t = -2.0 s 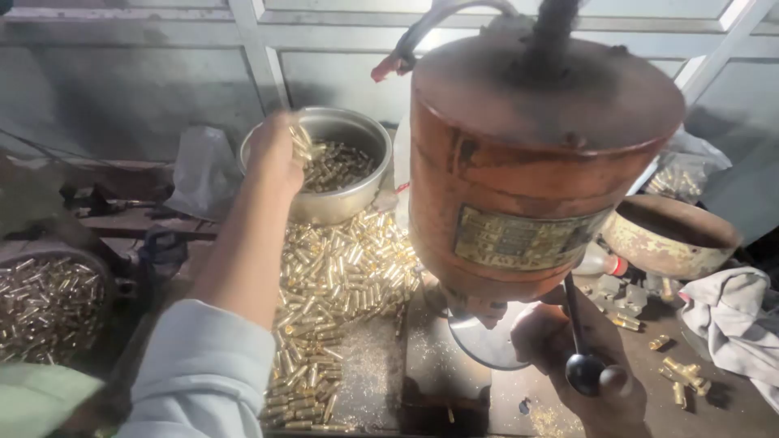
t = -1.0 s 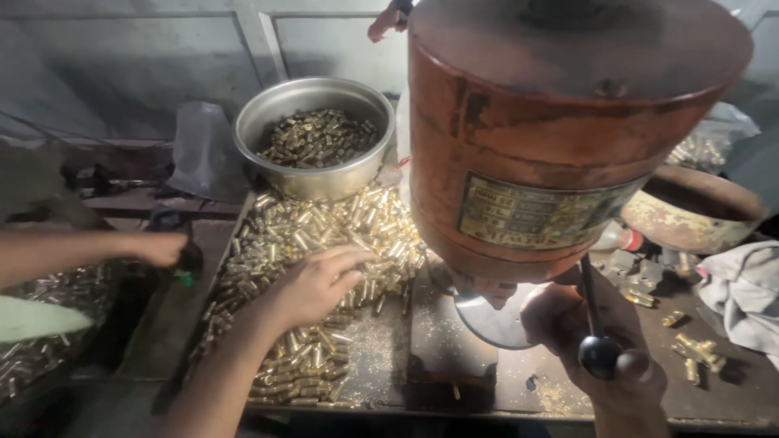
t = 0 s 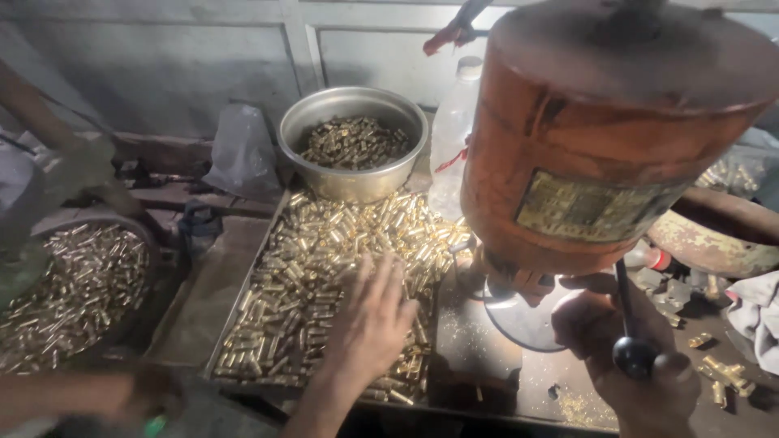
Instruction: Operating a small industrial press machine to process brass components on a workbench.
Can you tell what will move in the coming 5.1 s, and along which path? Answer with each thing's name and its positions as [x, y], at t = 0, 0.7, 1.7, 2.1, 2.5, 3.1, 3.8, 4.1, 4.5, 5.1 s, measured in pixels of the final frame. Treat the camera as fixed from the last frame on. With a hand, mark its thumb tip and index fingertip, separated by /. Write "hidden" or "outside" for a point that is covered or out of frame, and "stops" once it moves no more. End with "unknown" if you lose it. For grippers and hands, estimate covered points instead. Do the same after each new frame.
press lever with black ball knob: [633, 349] [633, 355] [630, 358] [599, 336] [614, 345] [627, 356] [626, 355] [599, 337] [617, 350] [625, 354]
left hand: [409, 301]/[393, 264] [372, 284]/[371, 277] [486, 311]/[478, 295] [487, 312]/[479, 296] [489, 309]/[481, 294] [389, 253]/[386, 248] [484, 308]/[478, 293] [486, 308]/[478, 293] [487, 310]/[481, 294] [427, 291]/[424, 278]
right hand: [687, 359]/[580, 290] [747, 395]/[583, 298] [709, 396]/[577, 291] [605, 338]/[588, 297] [630, 350]/[589, 294] [686, 390]/[588, 291] [681, 391]/[583, 290] [613, 346]/[584, 296] [629, 355]/[590, 292] [673, 378]/[583, 290]

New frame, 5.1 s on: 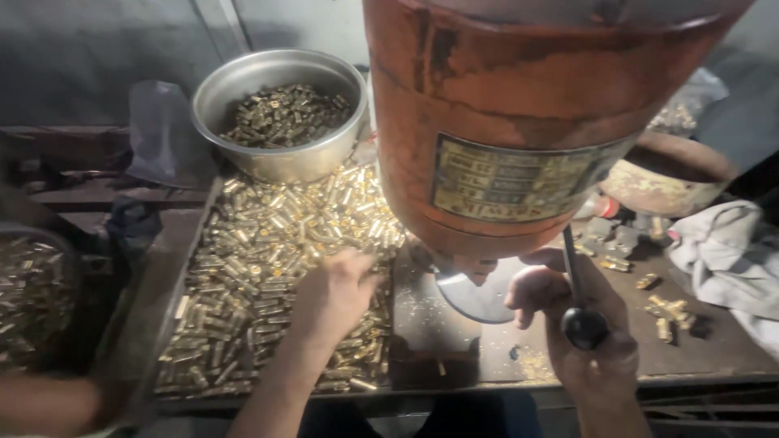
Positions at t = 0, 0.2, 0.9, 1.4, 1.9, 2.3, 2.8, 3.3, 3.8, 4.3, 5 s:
press lever with black ball knob: [582, 320] [579, 323] [573, 316] [538, 289] [582, 318] [585, 325] [587, 326] [577, 318] [545, 294] [592, 316] [585, 327]
small brass cylinder: hidden hidden hidden hidden hidden hidden [404, 278] [442, 281] [440, 281] hidden hidden
left hand: [382, 272]/[378, 257] [381, 271]/[377, 265] [432, 287]/[427, 273] [433, 287]/[426, 273] [371, 265]/[370, 261] [361, 250]/[355, 247] [399, 285]/[399, 273] [436, 289]/[430, 271] [435, 287]/[428, 272] [347, 250]/[350, 245] [276, 239]/[343, 244]
right hand: [629, 344]/[539, 255] [629, 347]/[533, 256] [607, 335]/[534, 262] [543, 297]/[531, 256] [608, 345]/[544, 256] [631, 343]/[547, 265] [655, 374]/[535, 261] [611, 332]/[541, 252] [557, 303]/[532, 263] [636, 328]/[553, 257] [435, 370]/[465, 340]

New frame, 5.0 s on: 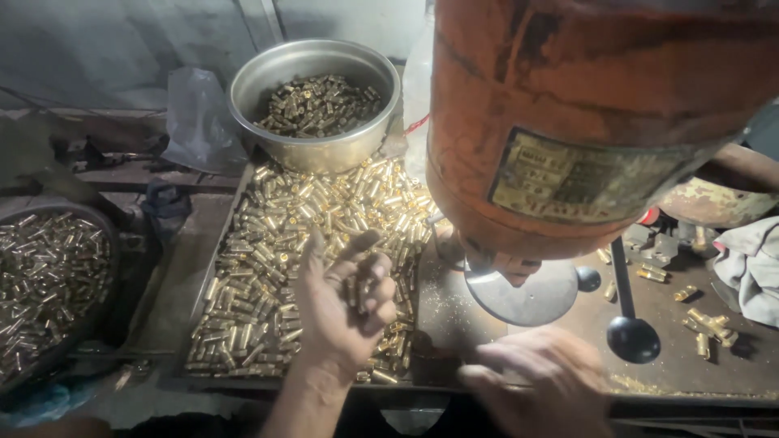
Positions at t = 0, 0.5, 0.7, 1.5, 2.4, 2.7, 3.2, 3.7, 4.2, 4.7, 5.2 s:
press lever with black ball knob: [632, 332] [632, 332] [632, 332] [625, 339] [621, 337] [632, 337] [604, 326] [587, 299] [621, 337] stops
small brass cylinder: hidden [387, 331] [421, 337] hidden hidden hidden hidden hidden hidden hidden hidden
small brass cylinder: hidden hidden hidden hidden [410, 282] [454, 280] [473, 286] [476, 287] hidden hidden hidden
left hand: [310, 229]/[374, 238] [355, 263]/[403, 272] [388, 302]/[416, 316] [300, 235]/[316, 250] [407, 284]/[412, 268] [449, 290]/[449, 275] [469, 290]/[463, 273] [472, 293]/[464, 275] [405, 274]/[406, 267] [394, 299]/[386, 294] [395, 310]/[380, 300]
right hand: [465, 370]/[498, 343] [398, 356]/[403, 335] [433, 374]/[430, 356] [556, 351]/[604, 330] [727, 365]/[557, 280] [734, 382]/[545, 287] [618, 338]/[576, 262] [576, 307]/[570, 261] [692, 388]/[573, 265] [666, 371]/[577, 266] [654, 360]/[572, 268]

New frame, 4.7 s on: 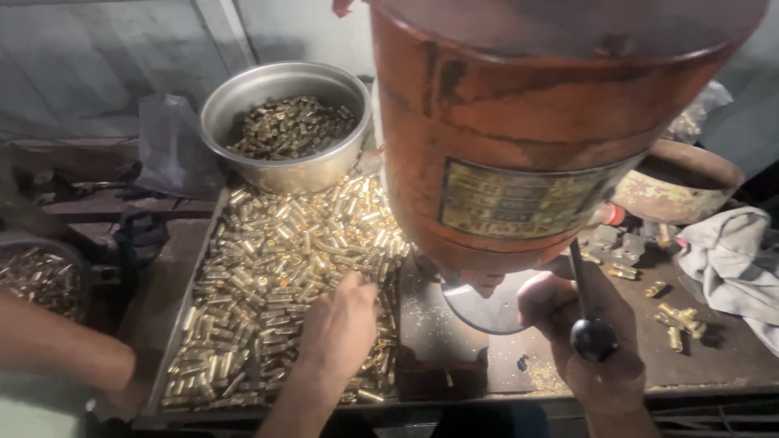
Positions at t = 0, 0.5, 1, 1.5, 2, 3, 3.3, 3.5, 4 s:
press lever with black ball knob: [593, 332] [591, 333] [593, 335] [567, 319] [561, 312] [591, 330] [592, 329] [591, 331] [593, 336]
small brass cylinder: hidden hidden [433, 286] [449, 288] [449, 289] hidden hidden hidden hidden
left hand: [376, 308]/[368, 303] [377, 318]/[362, 310] [431, 297]/[431, 279] [444, 295]/[439, 281] [444, 295]/[438, 284] [363, 308]/[371, 295] [379, 319]/[381, 297] [389, 327]/[393, 308] [411, 297]/[412, 285]
right hand: [634, 364]/[549, 264] [621, 354]/[544, 266] [684, 394]/[531, 295] [573, 329]/[547, 257] [565, 319]/[545, 260] [650, 370]/[538, 260] [650, 367]/[540, 260] [647, 370]/[540, 261] [662, 383]/[537, 264]

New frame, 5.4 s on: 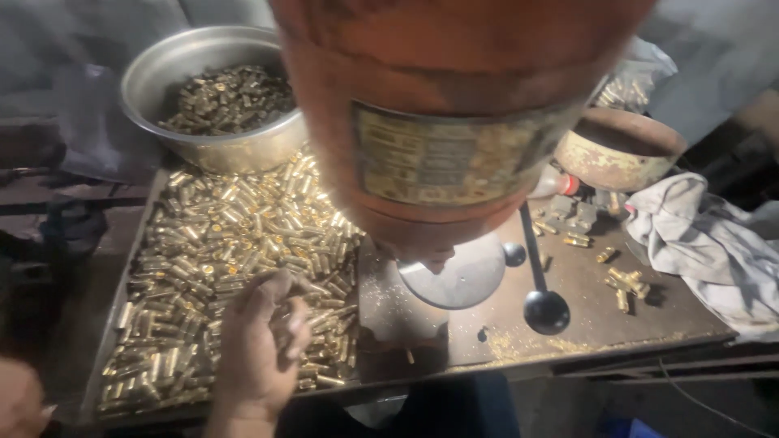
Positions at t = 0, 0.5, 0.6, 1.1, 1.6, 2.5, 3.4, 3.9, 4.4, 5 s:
press lever with black ball knob: [545, 305] [545, 305] [545, 305] [545, 305] [549, 318] [513, 297] [556, 315] [549, 323] [527, 312] [552, 323]
left hand: [288, 282]/[298, 287] [320, 297]/[319, 284] [322, 297]/[324, 290] [311, 299]/[313, 295] [389, 292]/[389, 274] [403, 294]/[396, 277] [325, 334]/[320, 317] [386, 298]/[387, 278] [401, 293]/[397, 274] [400, 295]/[400, 276]

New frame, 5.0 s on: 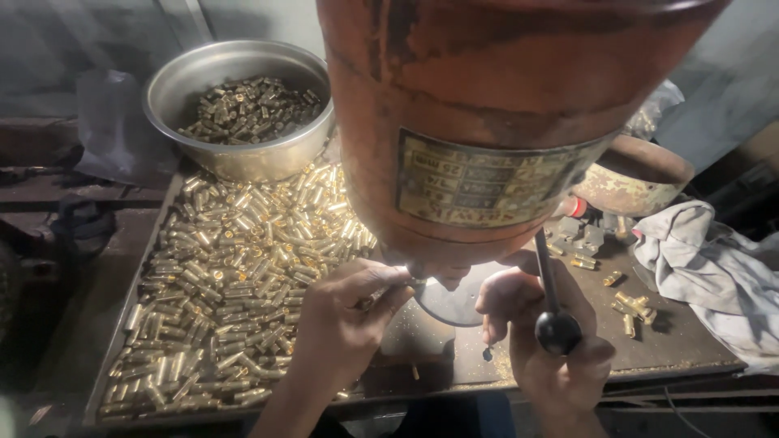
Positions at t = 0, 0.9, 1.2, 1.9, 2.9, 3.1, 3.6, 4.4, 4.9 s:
press lever with black ball knob: [556, 325] [563, 320] [565, 322] [560, 326] [525, 302] [532, 314] [559, 318] [559, 328] [539, 321]
small brass cylinder: hidden hidden hidden [360, 267] [417, 283] [418, 285] hidden hidden hidden
small brass cylinder: hidden hidden hidden hidden hidden hidden hidden [382, 287] [410, 282]
left hand: [408, 292]/[408, 274] [266, 167]/[269, 156] [308, 257]/[315, 247] [359, 268]/[361, 248] [413, 290]/[407, 272] [413, 290]/[407, 273] [307, 284]/[314, 282] [383, 296]/[381, 285] [406, 289]/[400, 270]
right hand: [617, 351]/[514, 262] [623, 341]/[519, 259] [624, 344]/[523, 260] [629, 361]/[513, 265] [537, 303]/[518, 258] [554, 315]/[517, 266] [614, 345]/[518, 253] [605, 353]/[512, 259] [563, 329]/[509, 268]

